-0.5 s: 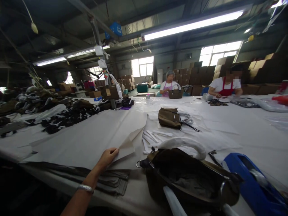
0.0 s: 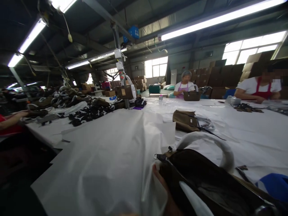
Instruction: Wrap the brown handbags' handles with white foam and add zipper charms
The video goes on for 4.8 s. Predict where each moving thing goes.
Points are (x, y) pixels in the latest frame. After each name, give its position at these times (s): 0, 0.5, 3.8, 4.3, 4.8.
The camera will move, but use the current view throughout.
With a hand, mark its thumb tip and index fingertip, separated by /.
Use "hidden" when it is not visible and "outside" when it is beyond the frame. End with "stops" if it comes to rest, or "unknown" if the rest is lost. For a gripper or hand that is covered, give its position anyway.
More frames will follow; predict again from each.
brown handbag with white-wrapped handles: (212, 185) (212, 185) (203, 207) (204, 193) (204, 180)
sheet of stuffing paper: (105, 149) (101, 166) hidden (171, 168) (189, 178)
left hand: (139, 201)/(133, 213) (148, 170)/(144, 156) outside/(243, 188) (245, 205)/(260, 186) (193, 206)/(195, 176)

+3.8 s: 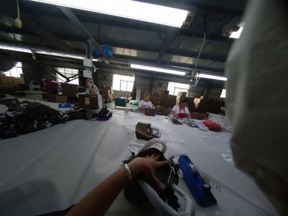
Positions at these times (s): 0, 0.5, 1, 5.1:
brown handbag with white-wrapped handles: (151, 181) (150, 171) (149, 163) (149, 163)
sheet of stuffing paper: hidden (133, 163) (145, 164) (130, 188)
left hand: (160, 194)/(167, 162) (167, 169)/(172, 157) (145, 180)/(147, 162) outside

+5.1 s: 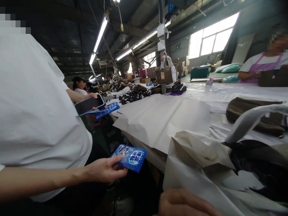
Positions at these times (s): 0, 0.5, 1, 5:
sheet of stuffing paper: (205, 174) (205, 174) (205, 174) (282, 177)
blue printed packet: (129, 157) (125, 173) (135, 174) hidden
left hand: (121, 162)/(125, 161) (114, 183)/(121, 179) (114, 176)/(121, 170) unknown

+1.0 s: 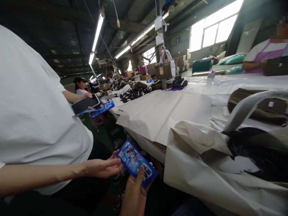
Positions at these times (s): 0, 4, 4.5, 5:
brown handbag with white-wrapped handles: (261, 154) hidden outside (268, 164)
sheet of stuffing paper: (209, 165) (276, 158) outside outside
right hand: (137, 171)/(126, 159) outside/(284, 139) unknown

